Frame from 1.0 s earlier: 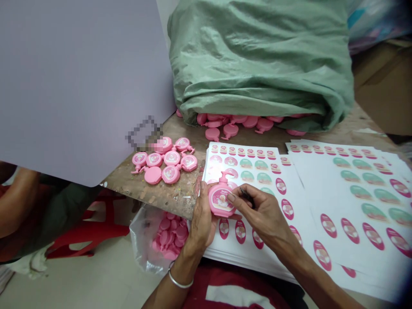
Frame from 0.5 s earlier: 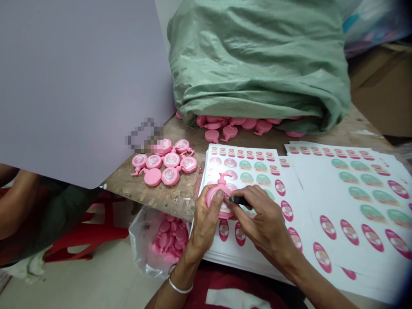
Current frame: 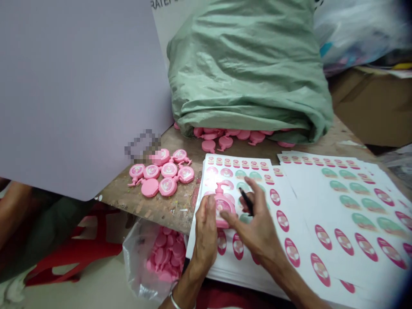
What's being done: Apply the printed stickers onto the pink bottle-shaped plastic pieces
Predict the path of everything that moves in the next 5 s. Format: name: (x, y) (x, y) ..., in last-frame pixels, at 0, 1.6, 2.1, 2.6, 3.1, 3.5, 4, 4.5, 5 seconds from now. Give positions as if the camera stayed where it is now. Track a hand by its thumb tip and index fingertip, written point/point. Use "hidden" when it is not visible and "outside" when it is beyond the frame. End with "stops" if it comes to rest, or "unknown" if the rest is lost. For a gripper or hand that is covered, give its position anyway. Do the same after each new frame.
black tweezers: (247, 201) hidden (175, 176) (143, 225) (171, 152) (147, 215) (258, 193) (285, 208) (287, 214)
pink plastic bottle piece: (222, 209) (177, 179) (173, 198) hidden hidden hidden hidden hidden hidden
bunch of pink bottle pieces: (161, 178) (161, 178) (157, 194) (148, 245) hidden hidden hidden hidden hidden
pair of pink bottle pieces: (171, 156) (171, 156) (171, 156) (171, 156) (164, 158) (140, 223) hidden hidden hidden
pink plastic bottle piece: hidden (238, 200) (238, 200) (238, 200) (238, 200) (238, 200) (238, 200) (240, 199) (188, 190)
left hand: (212, 204)/(211, 197) (123, 170)/(128, 170) (125, 172)/(140, 174) (97, 233)/(120, 231) (153, 153)/(156, 153) (127, 227)/(130, 221) (172, 209)/(172, 203) (245, 209)/(238, 191) (197, 187)/(190, 187)

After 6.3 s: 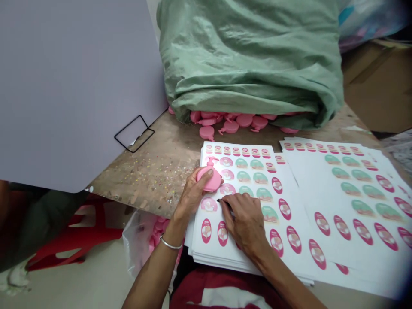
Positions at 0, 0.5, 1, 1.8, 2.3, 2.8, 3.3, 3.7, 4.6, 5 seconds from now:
black tweezers: (223, 203) (224, 208) (254, 184) (255, 190) (254, 189) (246, 167) (214, 135) (237, 146) (245, 188) (243, 188)
pink plastic bottle piece: (209, 179) (209, 178) (225, 186) (227, 188) (225, 188) (218, 189) (182, 163) (180, 160) stops
pink plastic bottle piece: (207, 132) (207, 132) (207, 132) (207, 132) (207, 132) (207, 132) (207, 132) (212, 162) (216, 172) (215, 172)
left hand: (215, 170)/(213, 168) (215, 169)/(213, 167) (213, 167)/(227, 172) (215, 169)/(230, 171) (230, 179)/(232, 173) (213, 179)/(212, 175) (178, 156)/(176, 157) (206, 160)/(205, 152) (224, 164)/(222, 164) (221, 162)/(220, 163)
right hand: (225, 201)/(224, 205) (219, 206)/(224, 210) (245, 185)/(238, 179) (242, 188)/(237, 181) (241, 187)/(237, 181) (230, 172)/(240, 156) (210, 133)/(213, 137) (231, 155)/(234, 157) (242, 185)/(243, 190) (235, 187)/(243, 190)

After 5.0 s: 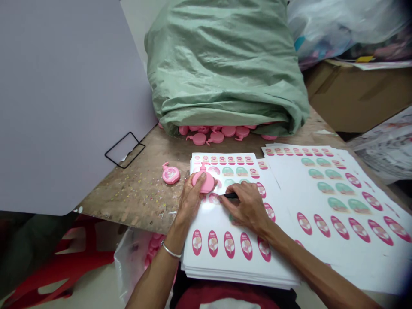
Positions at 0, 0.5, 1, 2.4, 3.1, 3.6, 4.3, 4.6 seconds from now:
black tweezers: (229, 196) (233, 179) (232, 181) (225, 159) (216, 151) (213, 186) (212, 193) (212, 192)
pink plastic bottle piece: (203, 182) (211, 184) (212, 186) (183, 187) (155, 182) stops
pink plastic bottle piece: hidden hidden hidden hidden (208, 165) (188, 179) (199, 175) (199, 175)
left hand: (206, 173)/(207, 173) (197, 171)/(211, 172) (197, 171)/(213, 173) (177, 178)/(181, 180) (188, 168)/(190, 164) (196, 175)/(194, 169) (205, 172)/(202, 168) (205, 172)/(202, 167)
right hand: (222, 195)/(230, 198) (222, 180)/(219, 177) (221, 181)/(218, 178) (214, 162)/(219, 153) (204, 145)/(204, 152) (213, 184)/(213, 185) (212, 192)/(213, 196) (206, 193)/(210, 194)

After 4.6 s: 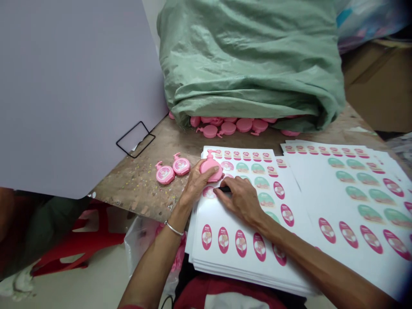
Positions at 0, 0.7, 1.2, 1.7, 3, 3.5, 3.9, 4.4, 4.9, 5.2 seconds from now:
black tweezers: (224, 189) (223, 186) (226, 188) (245, 170) (242, 169) (248, 164) (258, 175) (262, 187) (266, 186) (264, 192)
pink plastic bottle piece: (211, 170) (211, 170) (210, 169) (218, 175) (220, 178) (221, 180) (219, 179) (235, 189) (239, 191) (239, 193)
left hand: (219, 167)/(214, 162) (218, 166)/(214, 162) (218, 165)/(214, 162) (205, 157)/(222, 159) (209, 157)/(226, 161) (230, 174)/(228, 167) (211, 161)/(223, 164) (224, 169)/(233, 168) (227, 171)/(234, 169) (228, 174)/(232, 171)
right hand: (217, 189)/(222, 190) (218, 187)/(219, 186) (218, 188)/(223, 189) (231, 169)/(227, 168) (228, 169)/(226, 169) (237, 168)/(239, 160) (260, 174)/(256, 176) (258, 185)/(254, 185) (261, 184)/(259, 186) (252, 188)/(263, 192)

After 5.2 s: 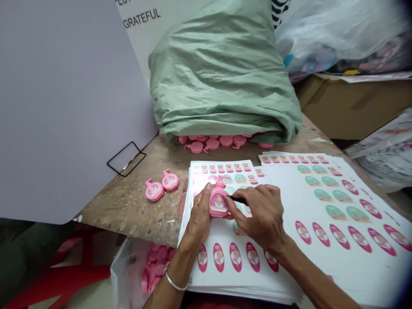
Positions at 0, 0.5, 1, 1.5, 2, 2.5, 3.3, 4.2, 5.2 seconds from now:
left hand: (209, 185)/(213, 182) (208, 181)/(218, 182) (212, 192)/(210, 183) (212, 186)/(217, 185) (206, 182)/(225, 187) (205, 182)/(222, 188) (206, 182)/(224, 185) (204, 182)/(225, 186) (223, 202)/(223, 193)
right hand: (228, 197)/(236, 198) (241, 192)/(236, 185) (224, 194)/(219, 191) (227, 193)/(230, 200) (224, 201)/(226, 203) (230, 197)/(234, 198) (224, 200)/(227, 203) (225, 199)/(227, 203) (240, 189)/(244, 161)

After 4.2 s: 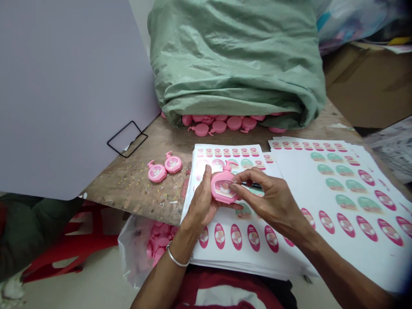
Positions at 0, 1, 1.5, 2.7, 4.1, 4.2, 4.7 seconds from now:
black tweezers: hidden (249, 185) hidden (278, 176) (239, 175) stops
pink plastic bottle piece: (225, 186) (223, 187) (223, 196) hidden (163, 175) stops
pink plastic bottle piece: (202, 130) (202, 130) (202, 130) hidden (213, 181) stops
left hand: (210, 165)/(232, 170) (231, 187)/(230, 178) (229, 202)/(228, 186) (208, 127)/(203, 124) (218, 171)/(216, 171) stops
right hand: (233, 184)/(235, 188) (252, 174)/(260, 144) (227, 172)/(226, 167) (270, 176)/(270, 177) (237, 173)/(237, 175) (237, 173)/(237, 176) (238, 174)/(238, 178)

